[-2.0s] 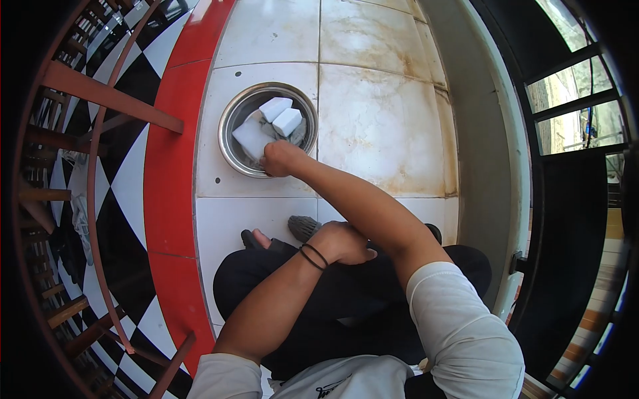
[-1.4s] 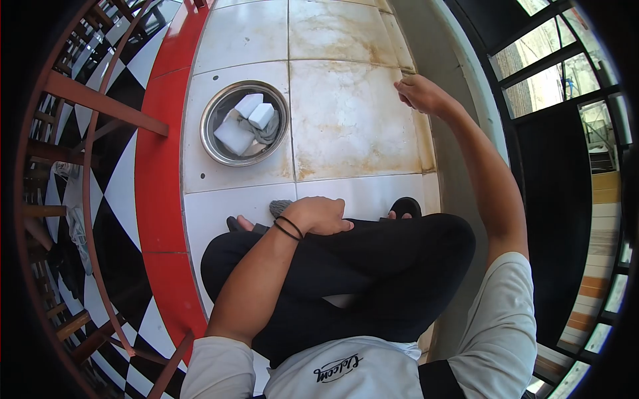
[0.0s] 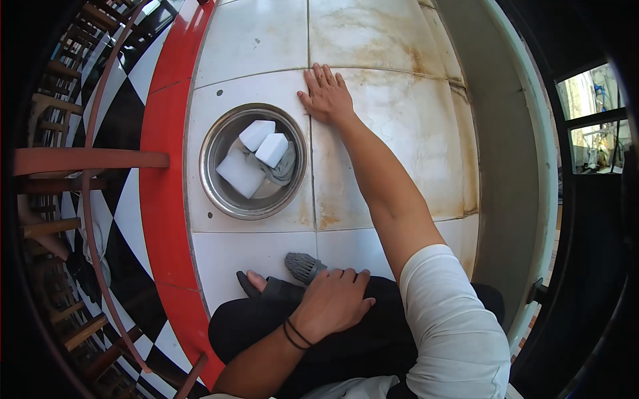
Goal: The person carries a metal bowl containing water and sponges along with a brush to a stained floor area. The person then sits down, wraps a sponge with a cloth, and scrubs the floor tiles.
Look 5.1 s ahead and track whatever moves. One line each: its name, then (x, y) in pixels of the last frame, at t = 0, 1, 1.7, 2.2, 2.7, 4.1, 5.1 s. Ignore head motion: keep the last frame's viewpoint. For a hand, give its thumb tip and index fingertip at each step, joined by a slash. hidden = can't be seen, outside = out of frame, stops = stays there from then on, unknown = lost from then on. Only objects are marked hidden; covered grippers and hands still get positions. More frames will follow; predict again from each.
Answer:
white sponge block: (272, 150) (272, 150) (272, 150) (267, 151) (279, 137) hidden hidden
grey cloth: (283, 168) (283, 168) (283, 168) (283, 168) (283, 168) (296, 160) (371, 199)
left hand: (371, 302)/(364, 274) (350, 346)/(341, 338) (370, 322)/(363, 302) (369, 319)/(361, 296) (298, 267)/(300, 258) (288, 160)/(288, 143) (357, 200)/(342, 189)
right hand: (304, 92)/(314, 68) (332, 205)/(353, 177) (382, 139)/(413, 128) (264, 165)/(256, 139) (267, 158)/(281, 111) (356, 184)/(384, 117) (407, 213)/(425, 218)

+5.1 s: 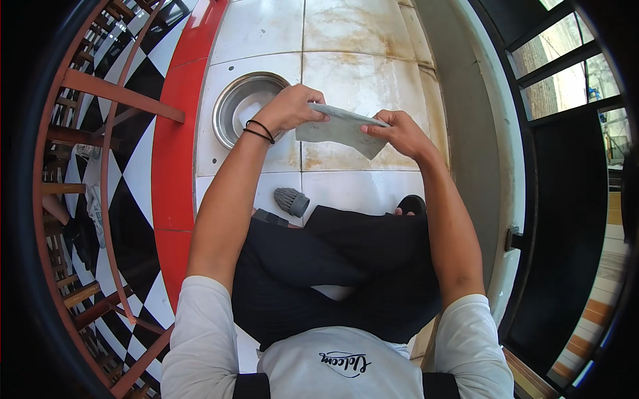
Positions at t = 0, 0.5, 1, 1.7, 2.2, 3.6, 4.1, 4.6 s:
grey cloth: (342, 130) (320, 85) (230, 70) (242, 107) (298, 112) (344, 138) (340, 174) (345, 172)
left hand: (328, 118)/(318, 113) (324, 79)/(315, 75) (161, 95)/(167, 97) (203, 99)/(196, 100) (264, 108)/(260, 105) (309, 132)/(301, 125) (305, 191)/(304, 182) (322, 160)/(322, 149)
right hand: (365, 129)/(382, 135) (343, 73)/(309, 86) (200, 63)/(212, 62) (215, 81)/(220, 99) (320, 121)/(324, 109) (378, 141)/(384, 136) (369, 197)/(371, 196) (368, 165)/(370, 158)

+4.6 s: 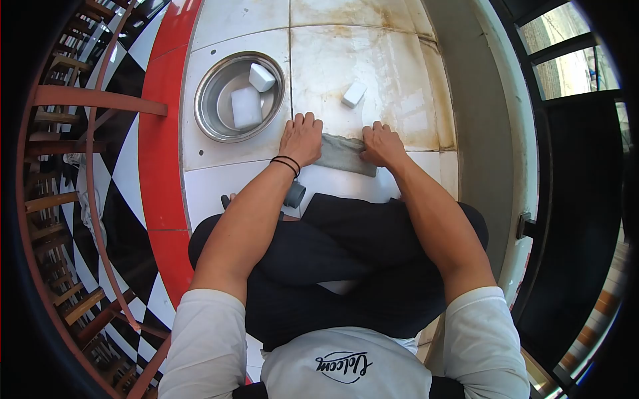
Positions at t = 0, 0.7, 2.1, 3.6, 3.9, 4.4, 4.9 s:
white sponge block: (353, 95) (353, 95) (353, 95) (353, 95) (322, 86) (304, 88) (324, 96)
grey cloth: (343, 155) (358, 103) (343, 117) (335, 139) (333, 112) (334, 130) (344, 112)
left hand: (317, 144)/(316, 131) (334, 83)/(330, 66) (316, 92)/(316, 88) (332, 128)/(320, 111) (337, 103)/(326, 93) (319, 118)/(336, 98) (330, 115)/(339, 114)
right hand: (368, 147)/(370, 139) (388, 109)/(385, 109) (369, 124)/(369, 122) (354, 142)/(354, 148) (353, 102)/(352, 104) (349, 121)/(346, 111) (342, 109)/(347, 102)

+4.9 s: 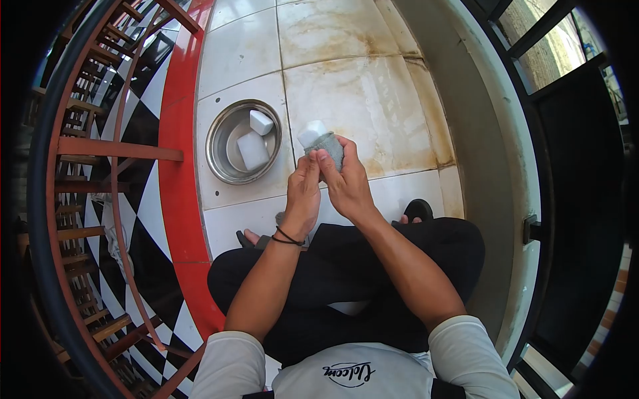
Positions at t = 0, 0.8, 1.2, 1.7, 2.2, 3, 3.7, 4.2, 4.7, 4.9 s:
white sponge block: (315, 136) (324, 151) (321, 154) (330, 145) (336, 137) (332, 129) (321, 155) (326, 127) (312, 162) (326, 117)
grey cloth: (326, 152) (334, 151) (324, 155) (334, 147) (339, 139) (336, 130) (325, 156) (331, 128) (317, 161) (329, 118)
left hand: (314, 157)/(325, 153) (371, 269)/(357, 260) (366, 251)/(354, 242) (364, 249)/(351, 237) (355, 240)/(354, 240) (364, 229)/(357, 226) (364, 228)/(362, 221) (371, 222)/(359, 218) stops
right hand: (320, 152)/(329, 142) (323, 149)/(337, 148) (321, 161)/(330, 144) (327, 161)/(335, 145) (334, 154)/(340, 138) (332, 147)/(336, 131) (327, 156)/(330, 141) (327, 144)/(333, 132) (321, 162)/(322, 147) (325, 129)/(333, 117)

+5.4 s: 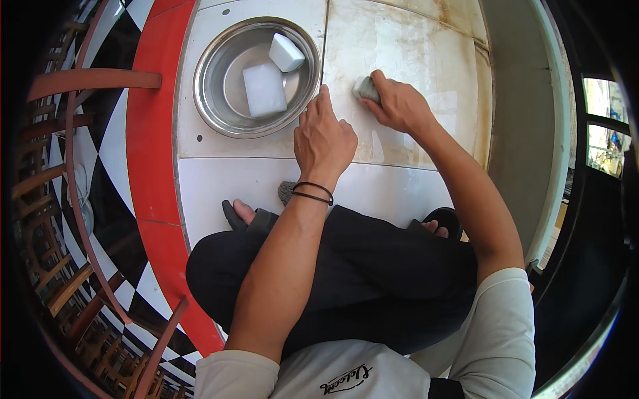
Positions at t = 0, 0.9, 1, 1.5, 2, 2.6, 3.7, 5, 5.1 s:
white sponge block: (362, 88) (345, 135) (338, 139) (337, 148) (328, 140) (326, 156) (330, 156) (346, 144) (336, 147)
grey cloth: (369, 91) (347, 140) (340, 145) (339, 153) (329, 146) (326, 162) (333, 162) (348, 150) (339, 153)
round metal bowl: (257, 77) (239, 75) stops
left hand: (338, 120)/(322, 93) (449, 237)/(432, 224) (436, 337)/(418, 327) (365, 334)/(365, 331) (363, 336)/(363, 334) (357, 347)/(356, 344) (344, 267)/(343, 267) (363, 315)/(366, 311) (361, 316)/(365, 312)
right hand: (365, 102)/(378, 85) (337, 139)/(359, 134) (330, 147)/(352, 140) (327, 151)/(350, 143) (318, 143)/(342, 139) (316, 164)/(338, 159) (325, 162)/(345, 149) (333, 157)/(354, 152) (328, 161)/(349, 156)

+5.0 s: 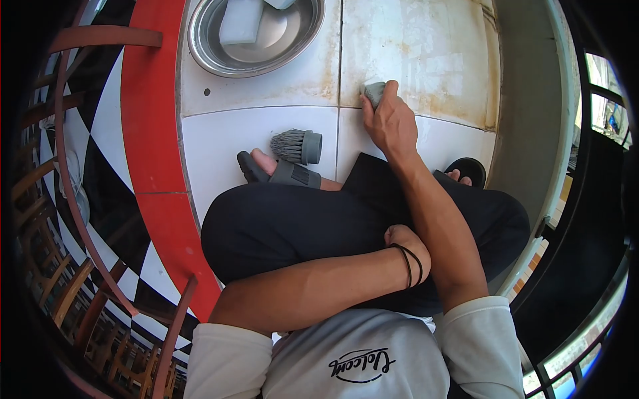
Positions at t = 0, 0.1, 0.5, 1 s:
white sponge block: (372, 88) (363, 91) (354, 99) (363, 98)
grey cloth: (375, 94) (366, 97) (357, 105) (365, 104)

